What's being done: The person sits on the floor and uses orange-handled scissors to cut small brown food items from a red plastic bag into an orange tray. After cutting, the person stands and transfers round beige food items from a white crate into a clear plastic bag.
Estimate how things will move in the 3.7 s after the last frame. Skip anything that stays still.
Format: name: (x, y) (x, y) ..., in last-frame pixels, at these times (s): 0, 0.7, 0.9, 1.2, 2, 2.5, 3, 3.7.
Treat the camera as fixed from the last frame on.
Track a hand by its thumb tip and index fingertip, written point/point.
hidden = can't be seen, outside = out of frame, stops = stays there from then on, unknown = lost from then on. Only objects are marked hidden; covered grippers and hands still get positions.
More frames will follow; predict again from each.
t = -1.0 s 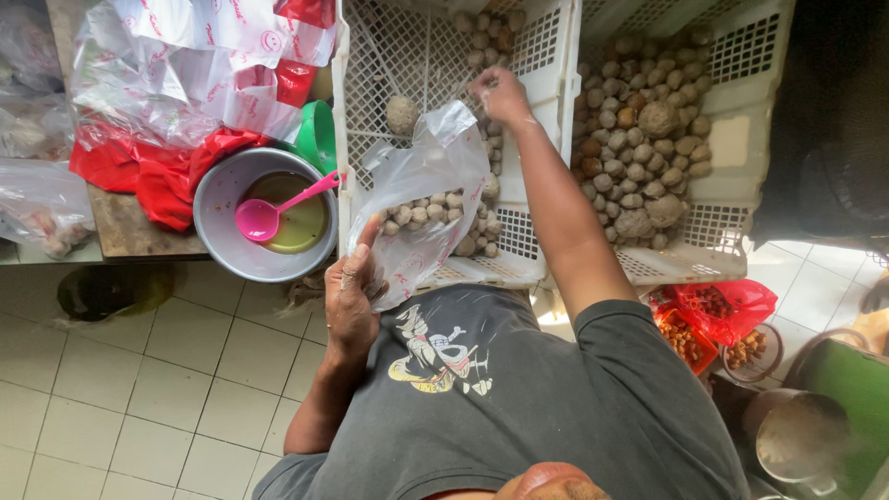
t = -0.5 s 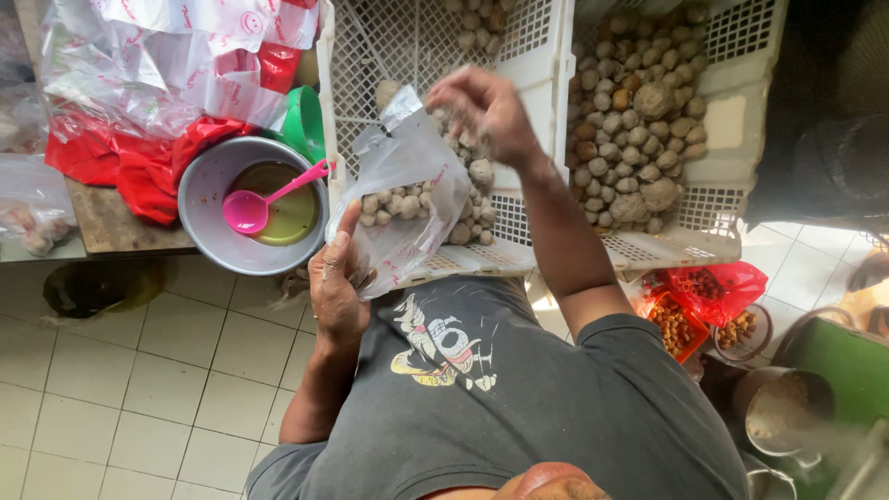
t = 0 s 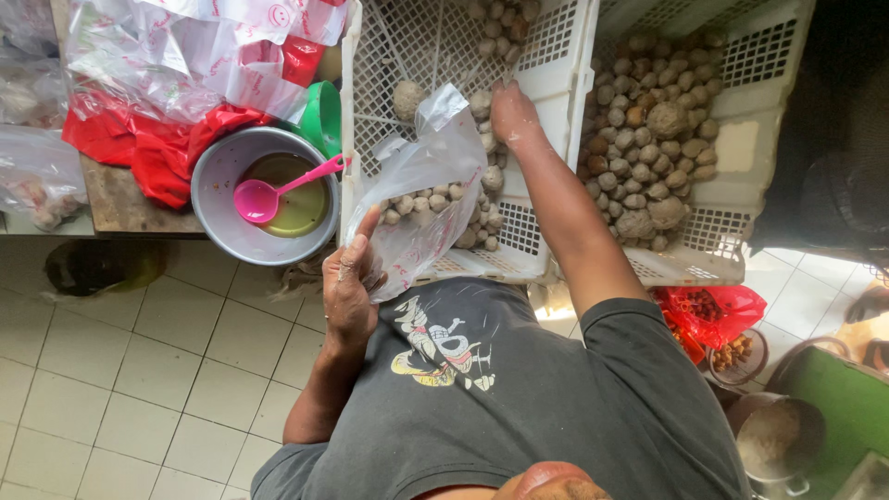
clear plastic bag: (420, 197) (421, 199) (421, 202) (452, 181) (486, 164) (433, 243) (438, 218) (439, 219)
left hand: (360, 240)/(377, 212) (380, 218)/(397, 189) (391, 225)/(408, 193) (402, 169)/(410, 128) (401, 119)/(395, 165) (353, 284)/(369, 251) (406, 294)/(416, 261) (400, 272)/(412, 234)
right hand: (489, 93)/(488, 68) (446, 188)/(451, 160) (455, 195)/(477, 144) (555, 134)/(553, 143) (639, 164)/(619, 147) (559, 279)/(546, 271) (473, 114)/(492, 91) (501, 85)/(502, 95)

